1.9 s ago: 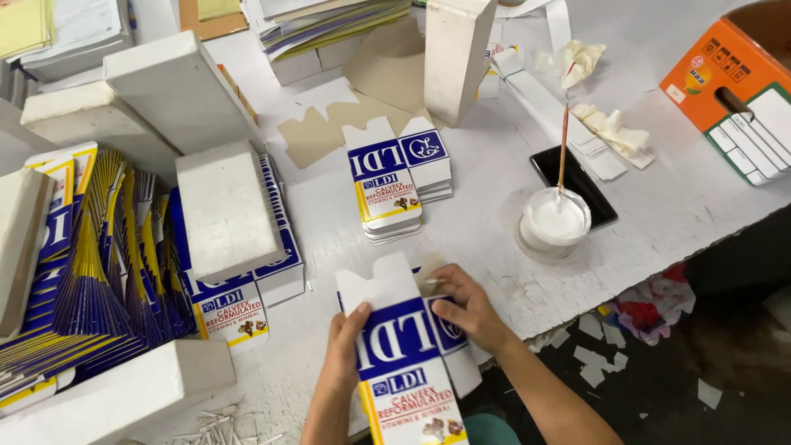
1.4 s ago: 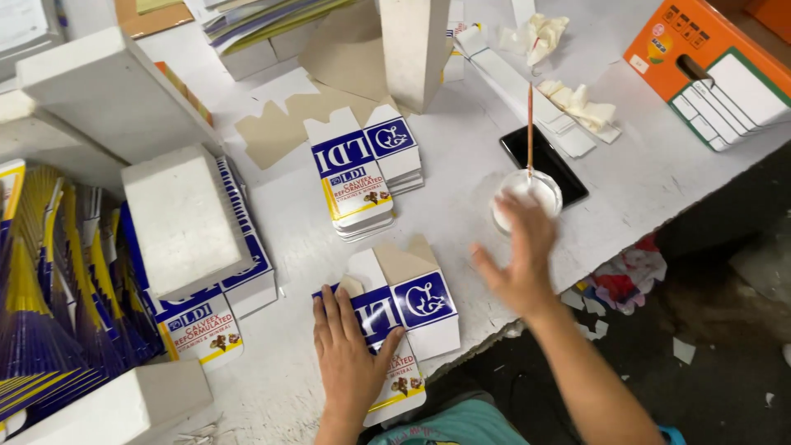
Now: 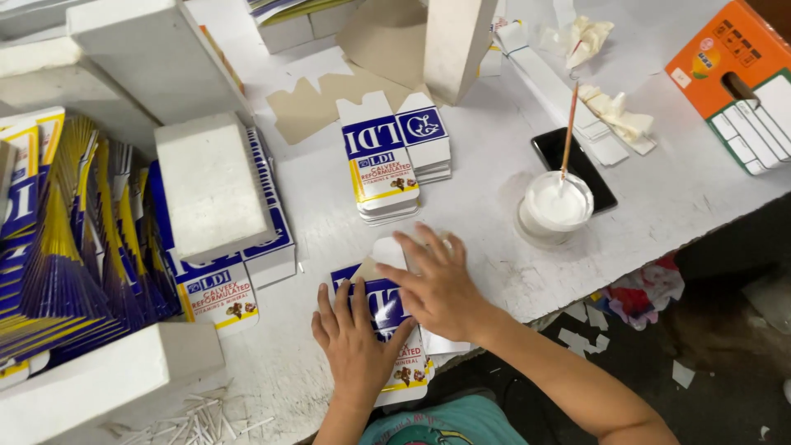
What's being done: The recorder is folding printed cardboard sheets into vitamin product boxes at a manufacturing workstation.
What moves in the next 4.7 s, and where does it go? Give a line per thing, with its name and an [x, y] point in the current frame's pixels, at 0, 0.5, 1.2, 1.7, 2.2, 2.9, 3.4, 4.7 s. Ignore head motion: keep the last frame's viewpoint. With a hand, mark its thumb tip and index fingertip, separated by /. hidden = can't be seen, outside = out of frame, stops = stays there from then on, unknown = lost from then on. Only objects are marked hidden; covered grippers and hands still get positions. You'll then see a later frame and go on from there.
blue and white LDI carton: [393, 321] [405, 328] [398, 324] [363, 373] hidden hidden hidden hidden
blue and white LDI carton: [391, 150] [391, 150] [390, 147] [390, 308] [404, 337] [399, 314] [392, 316] [400, 315]
left hand: [412, 322]/[357, 282] [383, 307]/[358, 286] [400, 316]/[419, 277] [345, 282]/[370, 282] [347, 278]/[367, 288] [402, 314]/[353, 278] [403, 314]/[351, 280] [382, 290]/[377, 267]
right hand: [405, 288]/[382, 265] [444, 269]/[477, 224] [354, 197]/[374, 137] [413, 378]/[394, 295] [426, 304]/[427, 241] [452, 265]/[441, 239] [391, 298]/[374, 271] [352, 195]/[384, 124]

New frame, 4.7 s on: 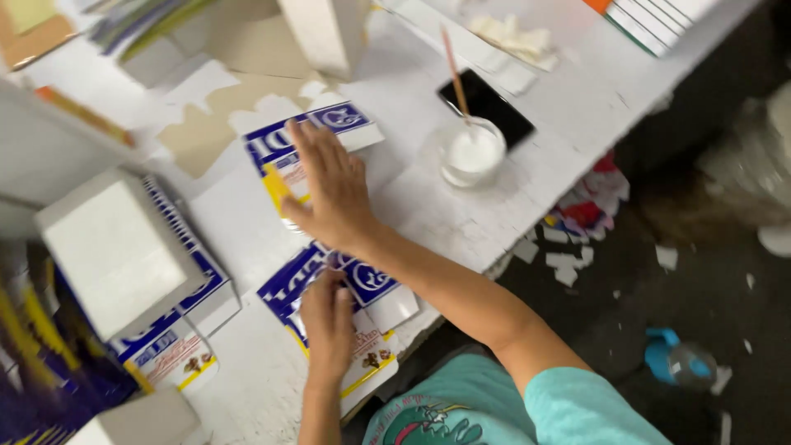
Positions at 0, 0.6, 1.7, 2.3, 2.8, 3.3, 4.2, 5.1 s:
blue and white LDI carton: [358, 314] [389, 358] hidden hidden hidden hidden hidden hidden
blue and white LDI carton: [303, 155] [319, 311] [362, 307] [359, 306] [360, 308] [360, 307] [350, 315] [355, 317]
left hand: [345, 291]/[336, 269] [273, 299]/[300, 289] [372, 311]/[310, 277] [371, 316]/[309, 282] [371, 313]/[307, 285] [374, 310]/[311, 283] [363, 311]/[305, 293] [362, 310]/[351, 276]
right hand: [287, 205]/[295, 128] [376, 290]/[355, 205] [427, 233]/[453, 174] [468, 197]/[483, 158] [411, 235]/[396, 223] [400, 237]/[384, 226] [379, 267]/[352, 237] [309, 211]/[310, 155]

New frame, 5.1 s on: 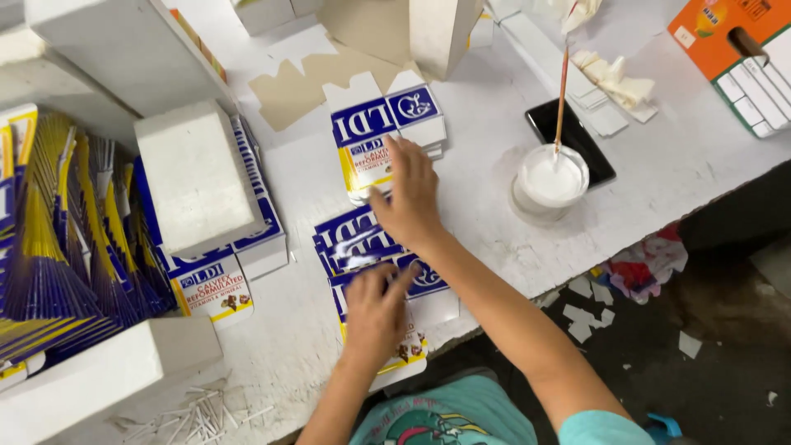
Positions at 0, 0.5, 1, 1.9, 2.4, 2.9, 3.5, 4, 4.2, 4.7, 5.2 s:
blue and white LDI carton: [395, 303] [397, 309] [396, 327] hidden hidden hidden hidden hidden hidden hidden hidden
blue and white LDI carton: [381, 133] [378, 135] [389, 174] [389, 315] [398, 294] [396, 294] [412, 313] [395, 304] [401, 312] [379, 352] hidden
blue and white LDI carton: hidden hidden [380, 132] [380, 132] [380, 132] [380, 132] [380, 132] [380, 132] [385, 146] [389, 269] [379, 320]
left hand: [402, 298]/[400, 262] [421, 307]/[421, 276] [372, 297]/[373, 254] [357, 294]/[346, 272] [410, 303]/[353, 265] [408, 302]/[353, 266] [379, 284]/[368, 270] [391, 289]/[368, 257] [406, 308]/[426, 271] [339, 275]/[366, 260] [331, 276]/[354, 266]
right hand: [371, 191]/[387, 136] [336, 220]/[334, 167] [384, 255]/[393, 166] [424, 276]/[427, 234] [460, 244]/[442, 216] [395, 267]/[370, 245] [475, 242]/[476, 207] [400, 221]/[411, 167] [353, 198]/[377, 120] [418, 331]/[395, 247] [415, 266]/[418, 208]

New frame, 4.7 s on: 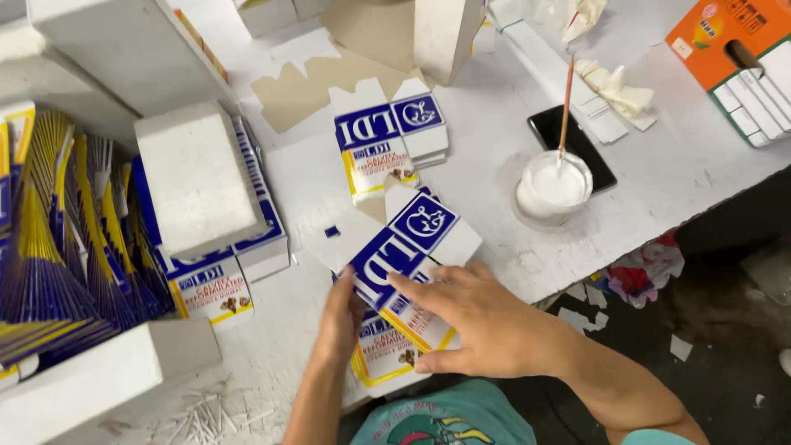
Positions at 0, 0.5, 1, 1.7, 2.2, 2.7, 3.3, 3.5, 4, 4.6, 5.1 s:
blue and white LDI carton: [402, 263] [388, 315] [405, 279] [404, 279] [399, 278] [393, 277] [401, 297] [409, 299] [399, 296] [377, 318] [377, 318]
left hand: [343, 268]/[369, 253] [334, 269]/[357, 259] [396, 278]/[349, 240] [409, 288]/[352, 245] [407, 287]/[353, 249] [412, 287]/[355, 249] [390, 276]/[368, 264] [385, 274]/[388, 269] [399, 274]/[357, 241] [395, 286]/[410, 249] [414, 282]/[429, 255]
right hand: [423, 327]/[404, 241] [420, 261]/[426, 203] [436, 250]/[464, 182] [535, 203]/[556, 176] [507, 216]/[512, 191] [430, 249]/[412, 227] [467, 235]/[495, 192] [472, 225]/[493, 186] [454, 229]/[467, 184] [627, 104]/[602, 124] unknown

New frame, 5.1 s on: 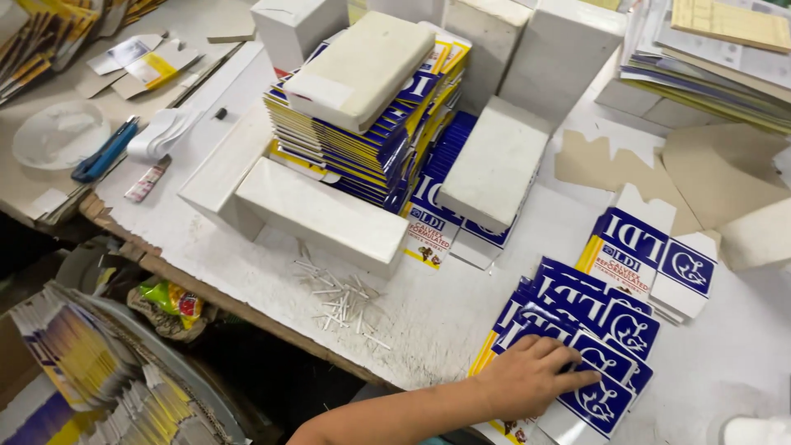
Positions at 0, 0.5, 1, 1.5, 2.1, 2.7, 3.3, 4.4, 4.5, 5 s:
blue and white LDI carton: [640, 257] [640, 257] [640, 262] [711, 253] [532, 388] [560, 379] [555, 372] [556, 372] [555, 373] [567, 392]
left hand: [561, 384]/[599, 378] [553, 392]/[599, 382] [566, 398]/[594, 378] [568, 389]/[593, 368] [533, 309]/[547, 299] [550, 377]/[542, 309] [550, 382]/[547, 316] [552, 382]/[538, 314] [550, 382]/[535, 314] [560, 370]/[546, 334]

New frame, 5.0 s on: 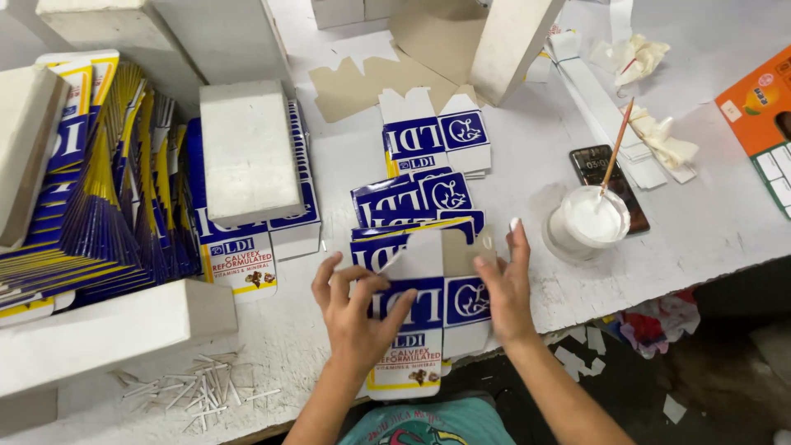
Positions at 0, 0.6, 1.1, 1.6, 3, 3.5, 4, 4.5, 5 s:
blue and white LDI carton: [423, 313] [411, 301] [416, 313] [416, 313] hidden hidden hidden hidden hidden
blue and white LDI carton: [430, 138] [430, 138] [428, 137] [433, 134] [414, 291] [408, 290] [418, 313] [404, 299] [411, 302]
left hand: [413, 296]/[385, 276] [406, 288]/[385, 249] [437, 306]/[444, 273] [439, 308]/[444, 275] [425, 307]/[372, 257] [422, 304]/[371, 258] [402, 292]/[379, 271] [372, 269]/[354, 257] [430, 301]/[437, 272]
right hand: [473, 265]/[507, 220] [442, 257]/[464, 212] [437, 133]/[490, 76] [468, 118]/[487, 54] [470, 256]/[477, 212] [417, 273]/[402, 241] [476, 260]/[502, 217] [441, 257]/[450, 220] [392, 177]/[400, 124]

